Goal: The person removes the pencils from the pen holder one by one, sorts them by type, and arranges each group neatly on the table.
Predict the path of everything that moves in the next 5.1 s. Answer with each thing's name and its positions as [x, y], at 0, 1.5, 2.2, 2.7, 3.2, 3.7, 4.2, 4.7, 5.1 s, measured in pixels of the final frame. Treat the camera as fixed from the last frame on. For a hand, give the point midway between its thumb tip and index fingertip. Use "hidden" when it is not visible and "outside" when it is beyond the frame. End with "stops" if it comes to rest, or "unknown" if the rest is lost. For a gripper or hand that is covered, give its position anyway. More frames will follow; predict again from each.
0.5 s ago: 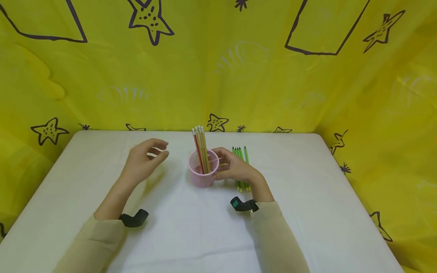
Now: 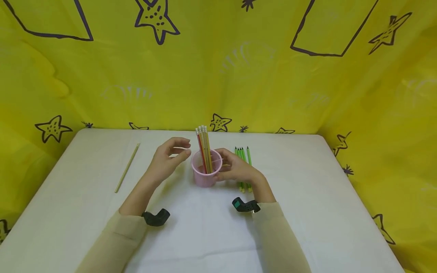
red pencil with eraser: [201, 151] [199, 148] [189, 141] [167, 146] [148, 161] [138, 163] [136, 165] stops
left hand: [192, 147] [199, 137] [186, 125] [167, 129] [150, 144] [140, 145] [142, 145] [144, 149] [144, 151]

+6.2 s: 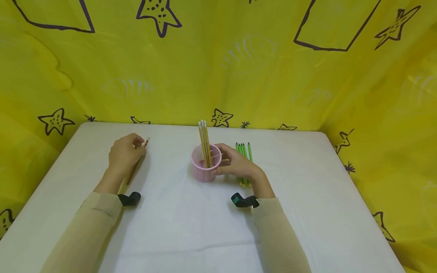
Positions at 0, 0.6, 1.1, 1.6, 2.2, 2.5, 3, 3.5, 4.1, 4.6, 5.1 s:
yellow pencil with eraser: [203, 145] [203, 145] [203, 145] [203, 145] [203, 145] [203, 145] [202, 145] [196, 142] [186, 139] [176, 135] [163, 135]
left hand: [146, 145] [169, 138] [184, 137] [195, 133] [201, 132] [204, 134] [203, 137] [197, 132] [185, 127] [173, 122] [161, 121]

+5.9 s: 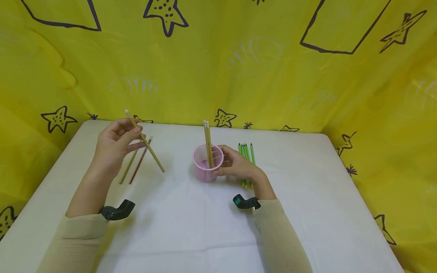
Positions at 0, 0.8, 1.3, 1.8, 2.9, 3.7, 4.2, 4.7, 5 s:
yellow pencil with eraser: [145, 141] [131, 148] [126, 150] [128, 152] [139, 157] [140, 159] [146, 157] stops
left hand: [141, 127] [129, 133] [124, 134] [128, 135] [147, 138] [147, 139] [153, 133] [183, 133] [189, 135]

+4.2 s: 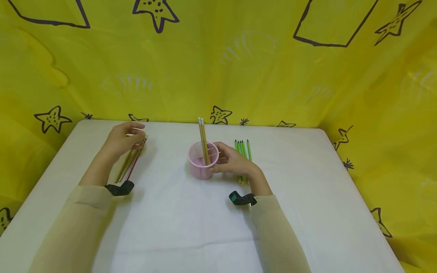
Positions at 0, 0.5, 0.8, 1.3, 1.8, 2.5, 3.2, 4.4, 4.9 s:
yellow pencil with eraser: [203, 141] [203, 141] [203, 141] [203, 141] [203, 141] [202, 142] [193, 140] [175, 132] [160, 131]
left hand: [147, 131] [177, 131] [183, 132] [194, 131] [203, 130] [204, 134] [196, 128] [174, 117] [155, 114]

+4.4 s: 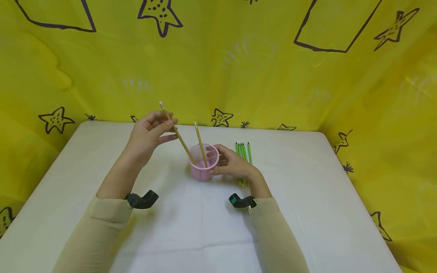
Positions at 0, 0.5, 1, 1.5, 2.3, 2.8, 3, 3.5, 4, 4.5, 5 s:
yellow pencil with eraser: [178, 133] [162, 133] [157, 140] [155, 145] [152, 154] [148, 157] [147, 158] [147, 160] [146, 162] [144, 165] [143, 164]
left hand: [177, 120] [158, 116] [153, 123] [154, 128] [156, 136] [155, 139] [156, 141] [158, 144] stops

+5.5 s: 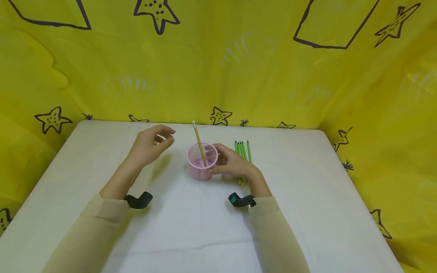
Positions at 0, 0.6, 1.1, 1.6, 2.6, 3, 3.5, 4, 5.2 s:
yellow pencil with eraser: [200, 144] [200, 144] [200, 144] [199, 144] [195, 137] [188, 135] [174, 138] [162, 144] [157, 155]
left hand: [176, 136] [187, 132] [196, 131] [201, 135] [195, 122] [186, 118] [171, 118] [159, 123] [160, 136]

